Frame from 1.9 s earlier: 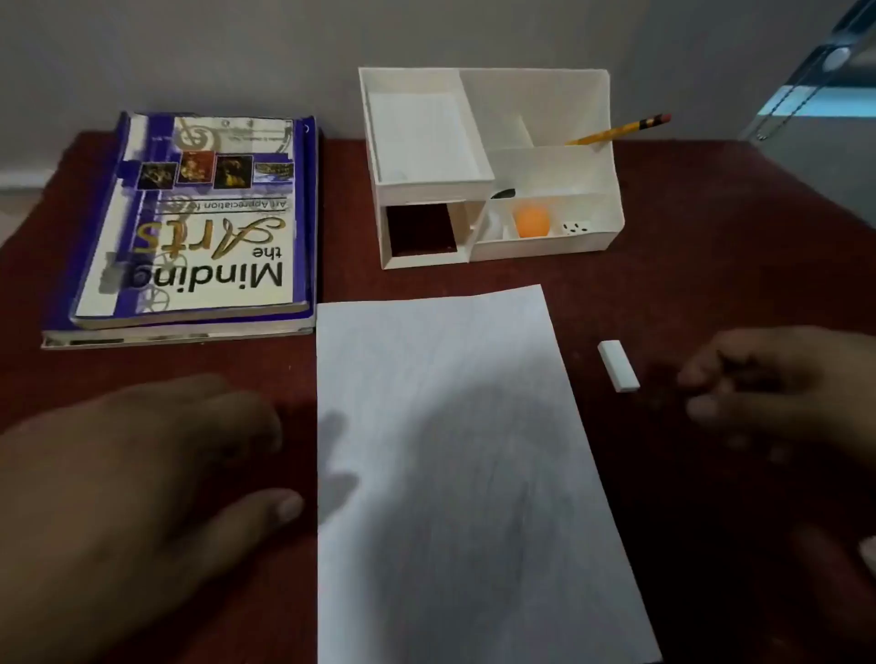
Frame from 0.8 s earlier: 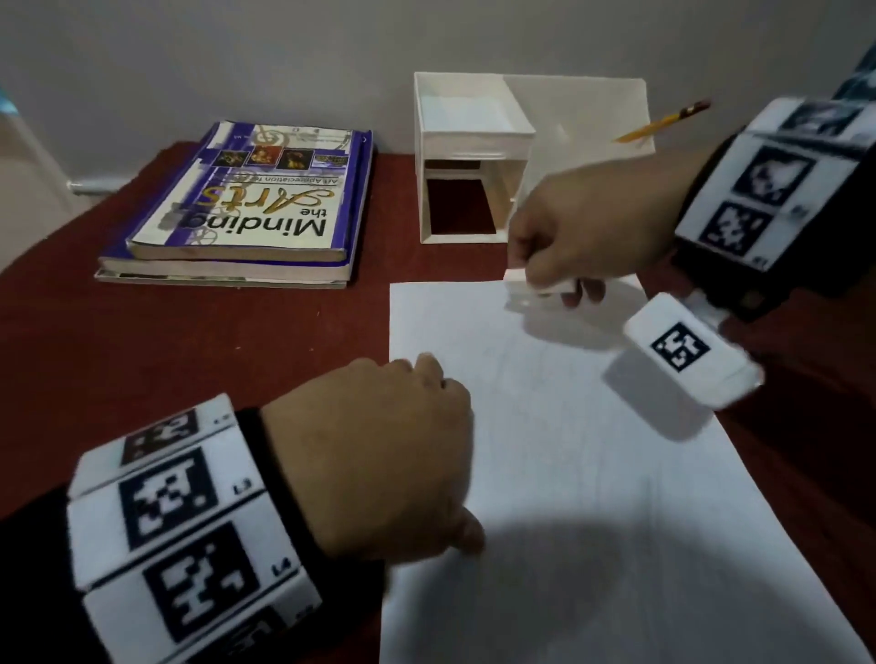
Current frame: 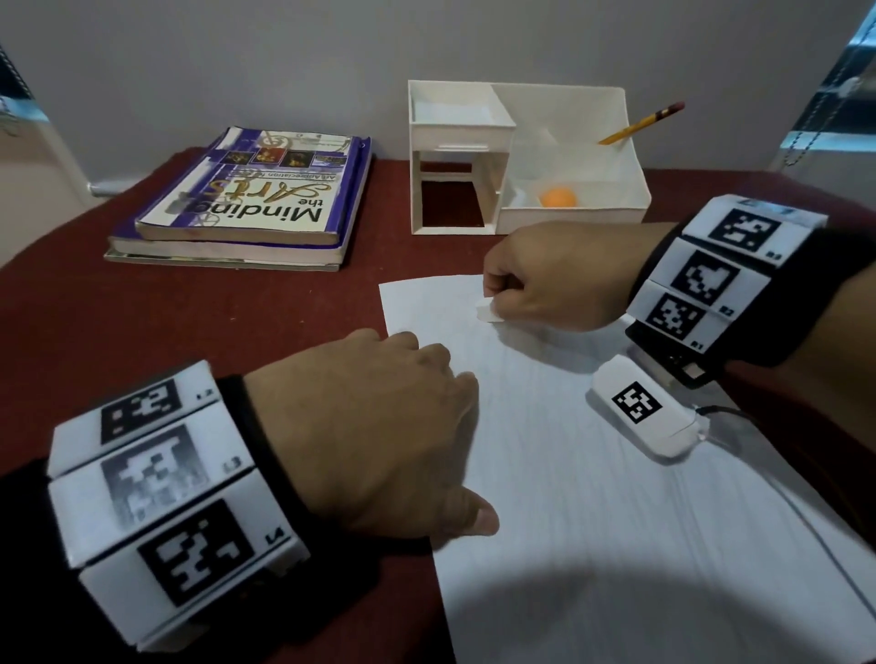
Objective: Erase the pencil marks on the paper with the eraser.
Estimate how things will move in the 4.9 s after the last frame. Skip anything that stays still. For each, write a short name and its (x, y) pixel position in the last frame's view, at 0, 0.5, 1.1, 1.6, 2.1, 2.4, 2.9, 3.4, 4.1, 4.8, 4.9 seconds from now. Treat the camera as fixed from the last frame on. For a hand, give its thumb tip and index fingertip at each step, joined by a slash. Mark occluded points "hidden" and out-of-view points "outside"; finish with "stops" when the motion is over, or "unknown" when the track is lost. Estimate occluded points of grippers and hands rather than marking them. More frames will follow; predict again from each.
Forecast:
white rectangular eraser: (493, 311) (479, 345) (514, 315) (491, 324) (494, 308) (495, 321) (481, 325) (463, 368) (477, 345) (528, 316) (531, 310)
white paper sheet with pencil marks: (602, 452) (650, 487) (670, 496) (658, 485) (658, 485) (658, 485) (658, 485) (658, 485) (658, 485) (695, 495) (693, 499)
left hand: (513, 519)/(467, 397) (548, 574)/(563, 423) (493, 431)/(465, 355) (484, 423)/(470, 325) (490, 423)/(473, 310) (490, 418)/(472, 307) (491, 421)/(479, 311) (490, 424)/(480, 323) (494, 417)/(480, 315) (504, 424)/(475, 342) (510, 440)/(478, 336)
right hand: (485, 294)/(496, 306) (469, 337)/(487, 344) (522, 317)/(534, 322) (495, 334)/(508, 336) (498, 313)/(505, 318) (495, 325)/(509, 326) (479, 330)/(495, 333) (477, 364)/(496, 359) (487, 344)/(497, 342) (537, 323)/(559, 329) (549, 310)/(565, 320)

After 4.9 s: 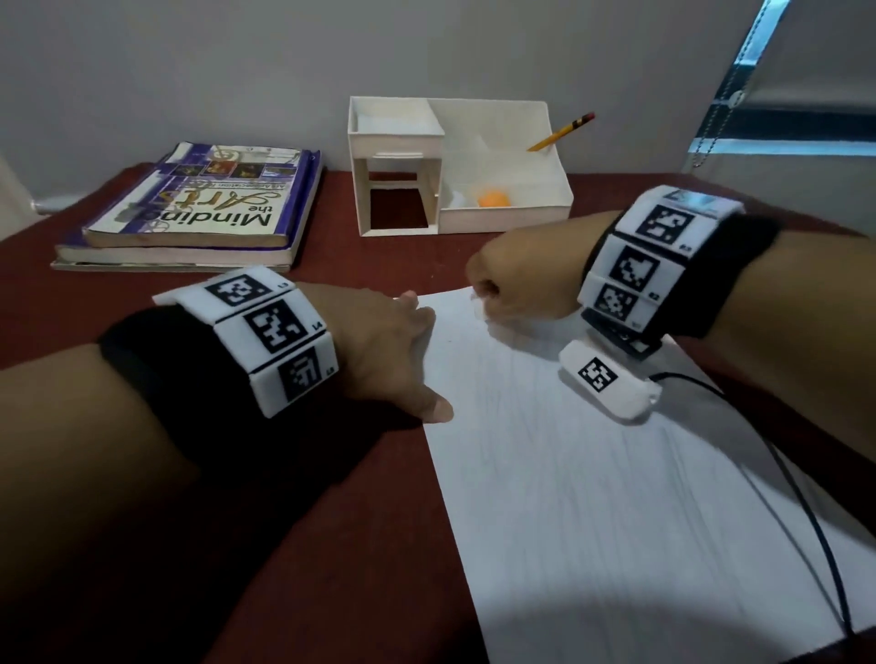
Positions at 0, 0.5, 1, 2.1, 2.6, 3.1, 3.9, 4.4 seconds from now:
white rectangular eraser: (479, 305) (435, 334) (429, 363) (498, 321) (469, 319) (493, 299) (515, 327) (544, 289)
white paper sheet with pencil marks: (613, 446) (613, 446) (613, 446) (640, 431) (646, 434) (646, 434) (631, 431) (625, 426)
left hand: (447, 409)/(421, 324) (451, 412)/(432, 299) (453, 410)/(447, 321) (529, 485)/(474, 385) (525, 480)/(486, 366) (527, 485)/(477, 390) (532, 429)/(470, 386) (513, 433)/(479, 334)
right hand: (482, 295)/(496, 303) (425, 334)/(437, 326) (422, 366)/(429, 360) (495, 318)/(510, 321) (470, 307)/(482, 312) (487, 296)/(497, 302) (512, 324)/(528, 327) (540, 288)/(556, 293)

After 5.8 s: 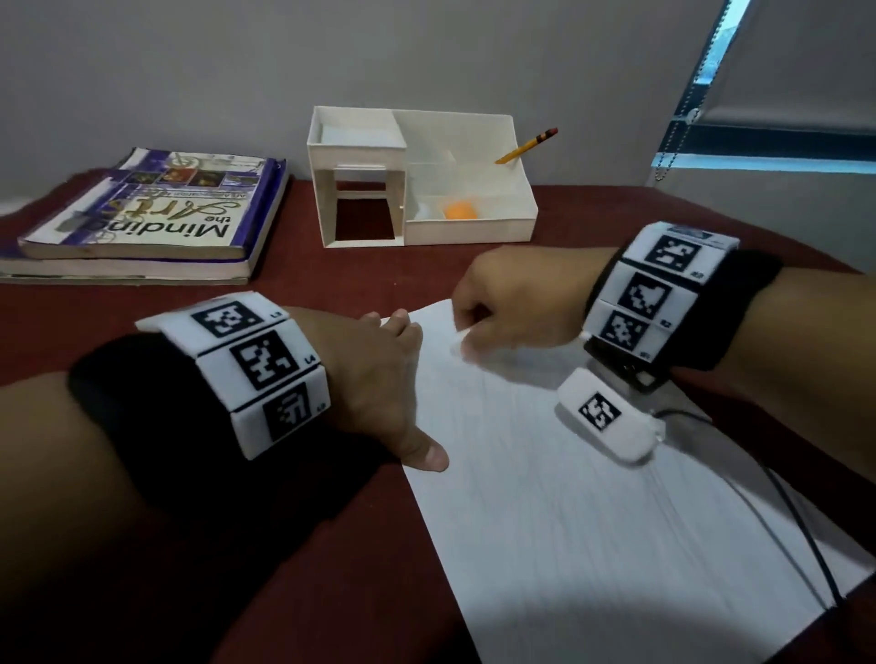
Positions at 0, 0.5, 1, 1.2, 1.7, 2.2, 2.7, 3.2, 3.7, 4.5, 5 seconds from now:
white rectangular eraser: (461, 344) (461, 317) (442, 367) (465, 328) (479, 340) (481, 352) (528, 301) (522, 303) (511, 309) (456, 307) (548, 300)
white paper sheet with pencil marks: (582, 441) (582, 441) (582, 441) (582, 441) (582, 441) (582, 441) (535, 450) (544, 441) stops
left hand: (445, 465)/(413, 322) (436, 432)/(401, 331) (422, 434)/(395, 331) (421, 433)/(394, 329) (422, 436)/(398, 331) (417, 440)/(397, 334) (464, 387)/(448, 305) (493, 435)/(467, 369) (495, 446)/(467, 358) (493, 453)/(480, 357) (493, 452)/(478, 355)
right hand: (459, 340)/(480, 341) (455, 315)/(472, 318) (436, 362)/(456, 361) (453, 331)/(474, 333) (469, 343)/(490, 344) (482, 346)/(501, 346) (528, 296)/(539, 298) (522, 307)/(537, 309) (508, 312)/(528, 315) (460, 303)/(481, 312) (540, 302)/(558, 301)

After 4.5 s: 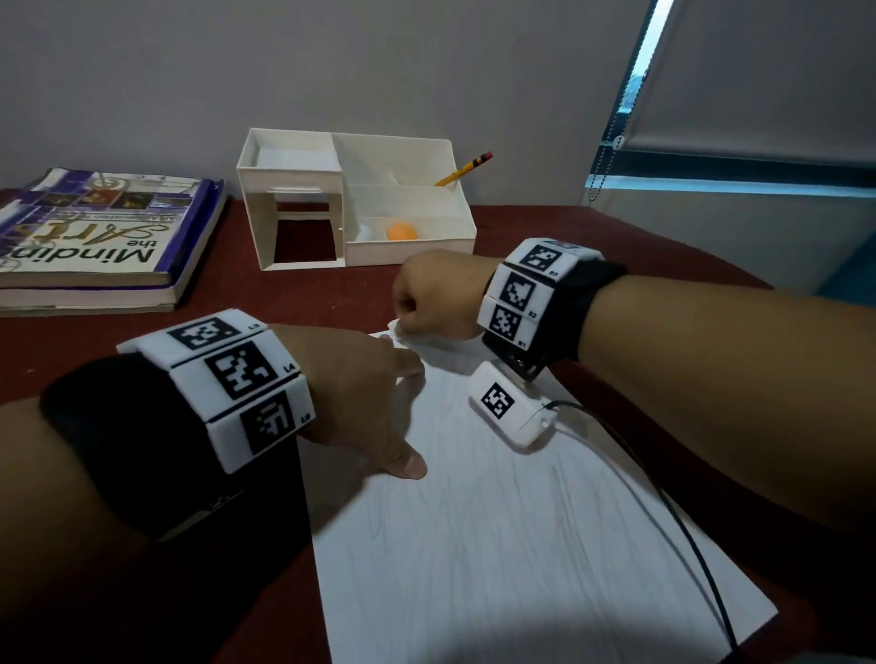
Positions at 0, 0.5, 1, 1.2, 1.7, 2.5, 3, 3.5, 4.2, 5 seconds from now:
white rectangular eraser: (394, 327) (484, 318) (458, 352) (471, 320) (456, 314) (491, 306) (478, 335) (491, 322) (486, 332) (509, 342)
left hand: (426, 473)/(418, 376) (426, 473)/(416, 374) (460, 434)/(451, 372) (462, 435)/(453, 377) (459, 436)/(453, 377) (448, 429)/(489, 372) (455, 440)/(490, 374) (494, 462)/(493, 377) (482, 387)/(463, 349) (479, 391)/(457, 371)
right hand: (399, 324)/(419, 331) (477, 320)/(493, 318) (460, 349)/(472, 351) (471, 320)/(487, 324) (454, 318)/(475, 320) (487, 307)/(499, 305) (476, 336)/(487, 336) (486, 330)/(497, 328) (486, 333)/(497, 330) (507, 344)/(520, 339)

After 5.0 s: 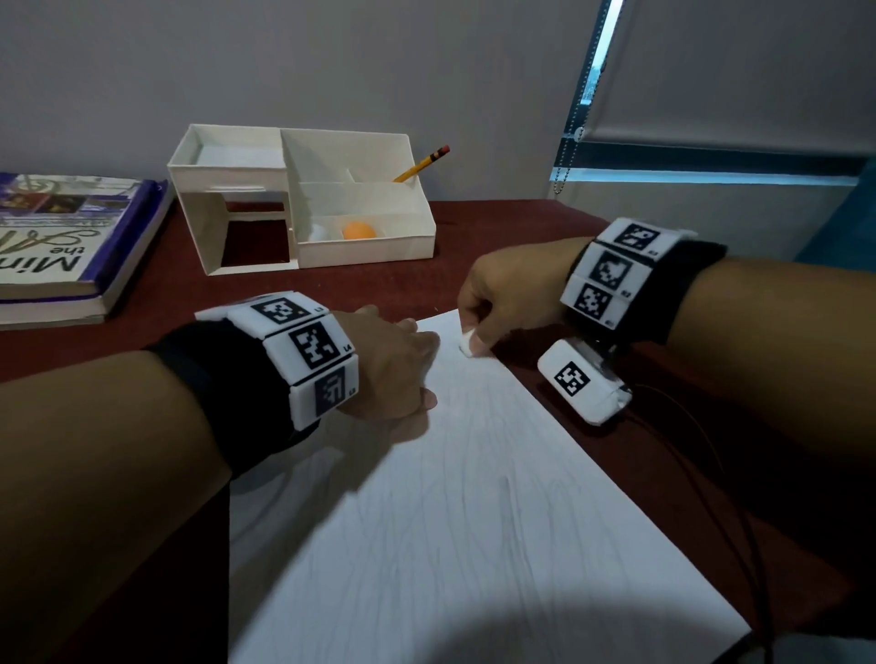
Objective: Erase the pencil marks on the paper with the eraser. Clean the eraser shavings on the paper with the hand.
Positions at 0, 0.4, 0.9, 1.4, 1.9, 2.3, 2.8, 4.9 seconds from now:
white rectangular eraser: (468, 342) (456, 322) (448, 326) (356, 500) (392, 516) (392, 516) (392, 516) (365, 520)
left hand: (435, 396)/(412, 375) (438, 395)/(427, 353) (433, 381)/(436, 303) (333, 531)/(337, 456) (364, 612)/(399, 476) (329, 608)/(355, 536) (329, 590)/(379, 516) (370, 537)/(382, 498)
right hand: (464, 345)/(478, 339) (452, 323)/(465, 319) (446, 327)/(464, 326) (340, 484)/(354, 483) (351, 435)/(370, 392) (326, 454)/(312, 405) (378, 402)/(430, 401) (461, 370)/(456, 342)

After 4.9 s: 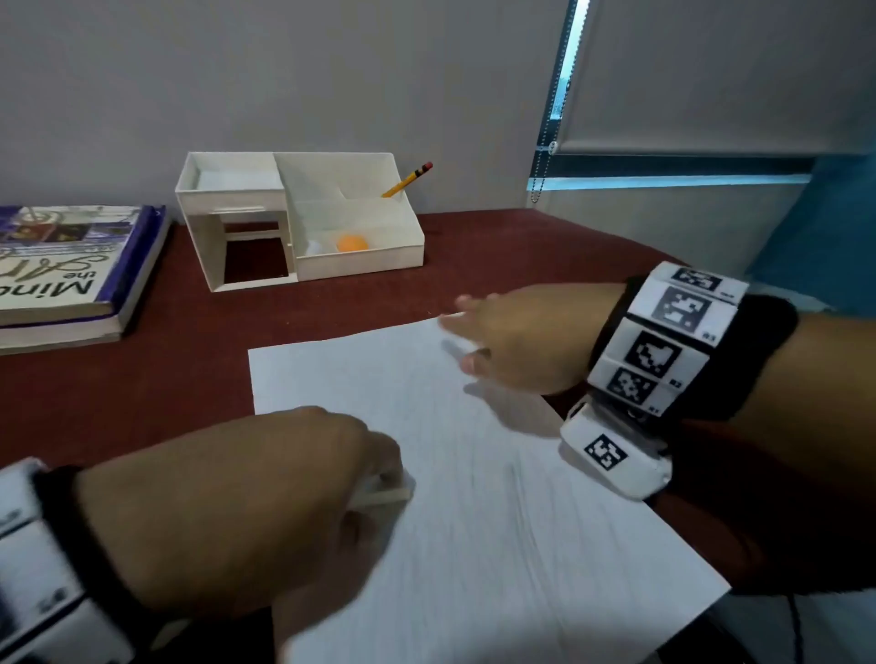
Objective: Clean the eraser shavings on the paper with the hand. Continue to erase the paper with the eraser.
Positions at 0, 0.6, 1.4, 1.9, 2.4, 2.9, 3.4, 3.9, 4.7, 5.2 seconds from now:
white rectangular eraser: (382, 496) (378, 357) (408, 359) (376, 413) (372, 451) (389, 351) (403, 367) (383, 391) (375, 444) (394, 408)
white paper sheet with pencil marks: (431, 463) (431, 463) (493, 468) stops
left hand: (389, 505)/(395, 479) (383, 368)/(367, 342) (365, 497)/(344, 373) (367, 493)/(351, 366) (369, 505)/(363, 375) (371, 495)/(351, 371) (382, 488)/(372, 378) (384, 491)/(382, 375) (386, 491)/(393, 390) (385, 489)/(385, 368)
right hand: (458, 363)/(451, 340) (369, 364)/(379, 353) (397, 362)/(418, 362) (365, 419)/(381, 407) (368, 445)/(374, 433) (371, 363)/(396, 354) (398, 369)/(413, 373) (384, 387)/(396, 389) (376, 429)/(386, 424) (387, 408)/(405, 405)

